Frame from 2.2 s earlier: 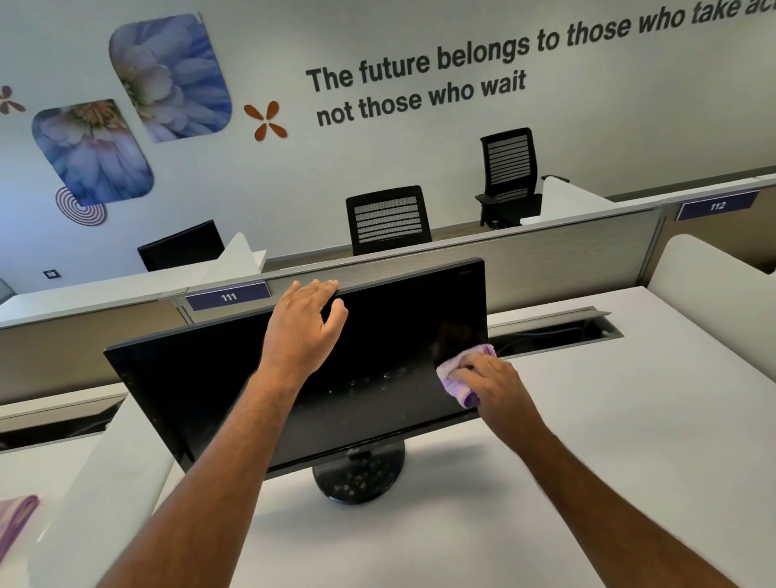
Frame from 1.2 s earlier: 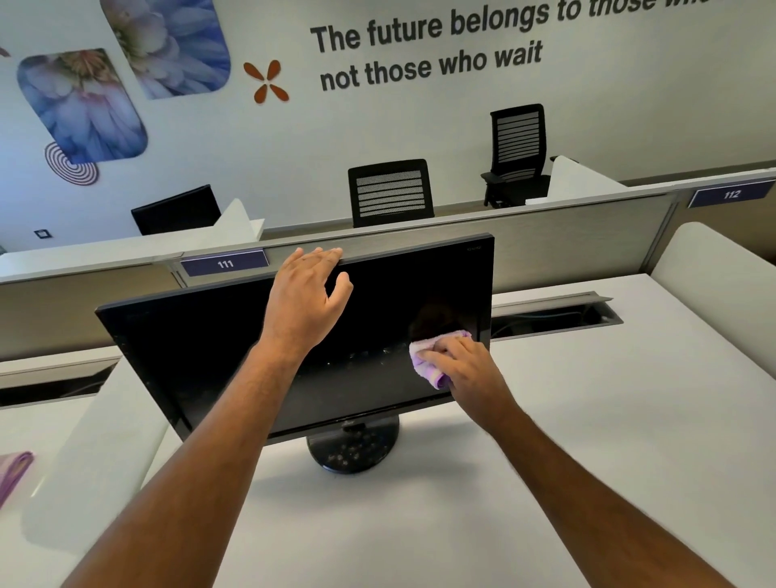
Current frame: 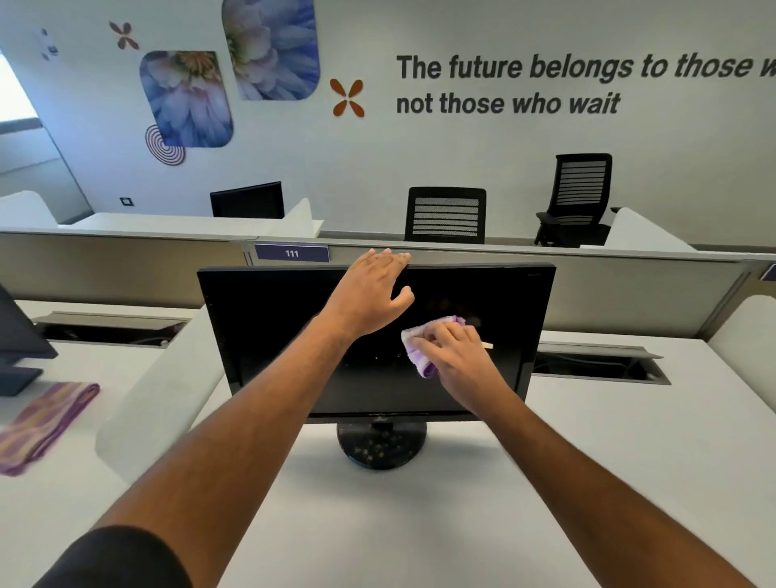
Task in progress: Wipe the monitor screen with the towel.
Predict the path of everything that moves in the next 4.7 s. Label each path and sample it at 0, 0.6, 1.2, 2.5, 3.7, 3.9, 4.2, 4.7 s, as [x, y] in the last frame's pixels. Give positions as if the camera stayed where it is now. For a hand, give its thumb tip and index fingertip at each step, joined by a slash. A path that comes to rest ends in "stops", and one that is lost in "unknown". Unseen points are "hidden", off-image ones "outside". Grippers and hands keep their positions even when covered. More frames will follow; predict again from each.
purple and cream folded towel: [429, 343] [405, 357] [379, 359] [326, 374] [259, 365] [257, 384] [260, 375] [260, 390]
left hand: [406, 286]/[405, 253] [330, 281]/[329, 257] [306, 283]/[304, 257] [216, 285]/[225, 258] [182, 292]/[203, 265] [179, 290]/[199, 265] [183, 293]/[200, 265] [185, 294]/[201, 266]
right hand: [437, 369]/[415, 343] [416, 387]/[393, 354] [387, 387]/[365, 354] [331, 395]/[312, 363] [265, 389]/[248, 354] [266, 404]/[242, 371] [265, 399]/[245, 364] [272, 415]/[246, 378]

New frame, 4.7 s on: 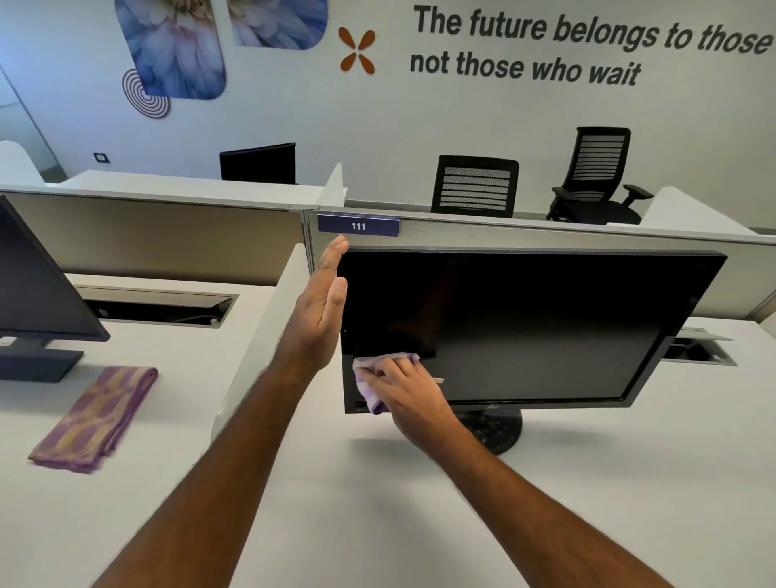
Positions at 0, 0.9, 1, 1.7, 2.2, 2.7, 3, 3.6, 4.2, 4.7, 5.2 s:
purple and cream folded towel: [382, 379] [436, 377] [439, 370] [489, 388] [534, 387] [565, 386] [588, 372] [617, 386] [616, 403] [576, 406] [594, 402]
left hand: [343, 278]/[345, 244] [347, 278]/[344, 241] [348, 277]/[347, 241] [413, 262]/[412, 239] [477, 258]/[461, 236] [530, 261]/[509, 238] [574, 261]/[543, 240] [633, 275]/[603, 242] [623, 276]/[605, 244] stops
right hand: [394, 405]/[367, 367] [441, 395]/[423, 368] [444, 393]/[428, 361] [511, 423]/[482, 381] [547, 416]/[524, 379] [577, 409]/[564, 382] [589, 389]/[584, 366] [616, 408]/[619, 386] [625, 414]/[606, 399] [582, 423]/[570, 399] [600, 418]/[590, 399]

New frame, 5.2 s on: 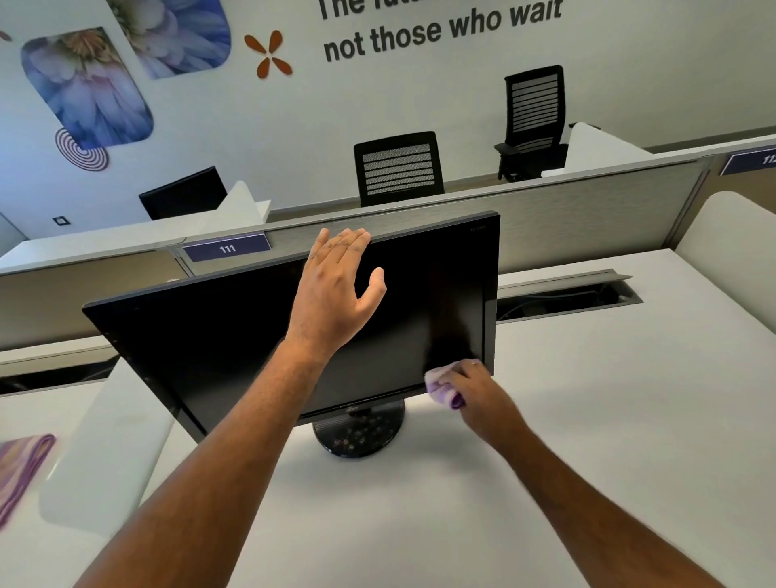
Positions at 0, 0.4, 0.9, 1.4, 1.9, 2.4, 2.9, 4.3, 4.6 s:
purple and cream folded towel: [449, 383] [413, 394] [415, 376] [385, 364] [358, 381] [337, 396] [322, 408] [241, 433] [226, 443]
left hand: [376, 267]/[363, 232] [372, 270]/[361, 231] [256, 287]/[244, 254] [235, 293]/[224, 260] [235, 295]/[222, 261] [235, 296]/[221, 262] [163, 308]/[159, 274] [123, 324]/[125, 286] [122, 325]/[124, 288]
right hand: [456, 398]/[444, 381] [421, 409]/[405, 390] [425, 394]/[408, 372] [396, 381]/[377, 355] [371, 402]/[350, 379] [356, 417]/[327, 393] [337, 422]/[313, 403] [258, 444]/[232, 420] [248, 461]/[219, 433]

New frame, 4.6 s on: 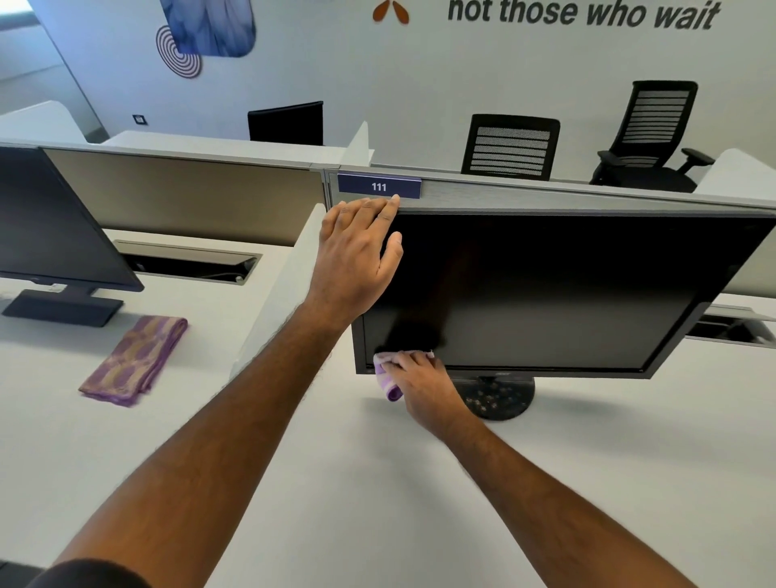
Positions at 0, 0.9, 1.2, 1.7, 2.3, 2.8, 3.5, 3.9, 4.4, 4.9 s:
purple and cream folded towel: [394, 372] [380, 378] [439, 376] [527, 379] [610, 404] [672, 405] [642, 394] [626, 393] [573, 391] [571, 396]
left hand: [393, 233]/[388, 198] [392, 237]/[390, 199] [390, 237]/[389, 202] [391, 235]/[393, 203] [418, 236]/[409, 204] [537, 245]/[527, 205] [545, 247]/[539, 208] [542, 244]/[537, 207] [542, 249]/[539, 209] [543, 252]/[541, 210]
right hand: [413, 394]/[389, 361] [396, 395]/[382, 366] [449, 389]/[437, 369] [540, 396]/[525, 379] [605, 388]/[616, 394] [686, 397]/[693, 392] [651, 372]/[641, 375] [634, 369]/[626, 375] [578, 376]/[569, 372] [576, 373]/[565, 374]

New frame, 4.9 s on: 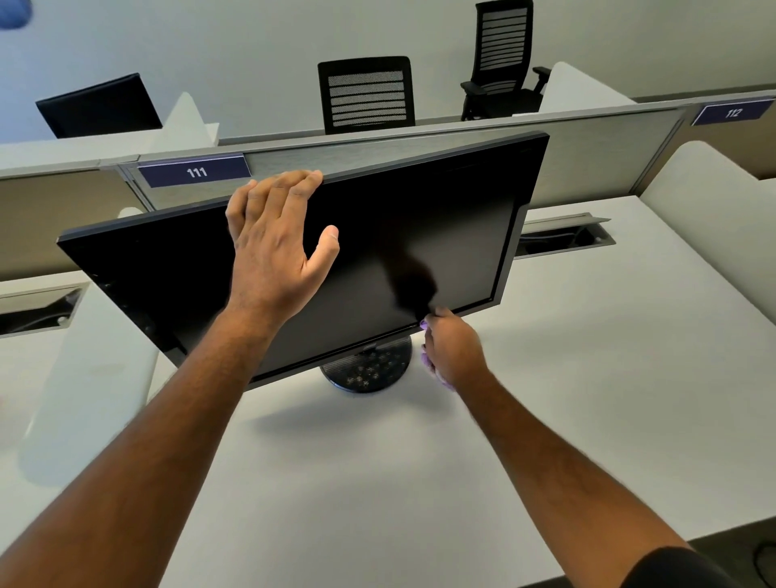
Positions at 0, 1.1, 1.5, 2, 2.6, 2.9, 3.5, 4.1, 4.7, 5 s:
purple and cream folded towel: [429, 350] [389, 370] [307, 397] [338, 385] [245, 424] [226, 433] [238, 433] [240, 429] [230, 405] [148, 321]
right hand: [429, 326]/[422, 330] [391, 341]/[389, 342] [311, 368]/[314, 367] [328, 361]/[328, 370] [242, 396]/[244, 397] [226, 401]/[230, 405] [223, 402]/[228, 411] [226, 391]/[232, 403] [223, 388]/[215, 365] [154, 317]/[148, 283]

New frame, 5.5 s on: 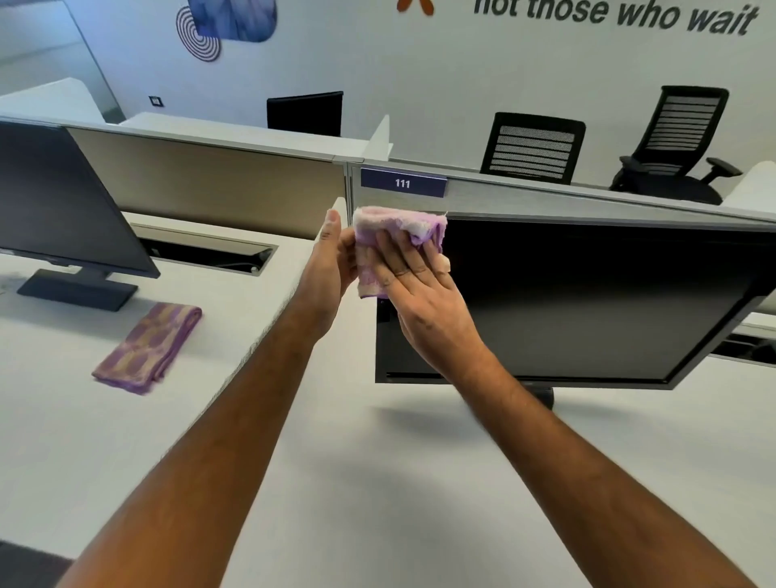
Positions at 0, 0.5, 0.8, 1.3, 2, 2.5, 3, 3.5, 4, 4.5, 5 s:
purple and cream folded towel: [398, 249] [391, 312] [389, 354] [399, 395] [468, 292] [440, 221] [602, 211] [667, 230] outside [744, 322] [685, 388]
left hand: [333, 216]/[382, 230] [350, 221]/[377, 224] [368, 235]/[381, 229] [378, 243]/[379, 229] [381, 238]/[380, 226] [382, 241]/[384, 225] [404, 239]/[397, 199] [530, 255]/[533, 209] [630, 254]/[628, 213] [629, 250]/[626, 215] [627, 248]/[625, 215]
right hand: [404, 280]/[383, 243] [401, 345]/[379, 308] [404, 382]/[380, 347] [404, 435]/[399, 401] [493, 313]/[476, 277] [457, 257]/[449, 207] [595, 244]/[600, 196] [659, 267]/[671, 215] outside [728, 355]/[756, 317] [663, 393]/[676, 375]

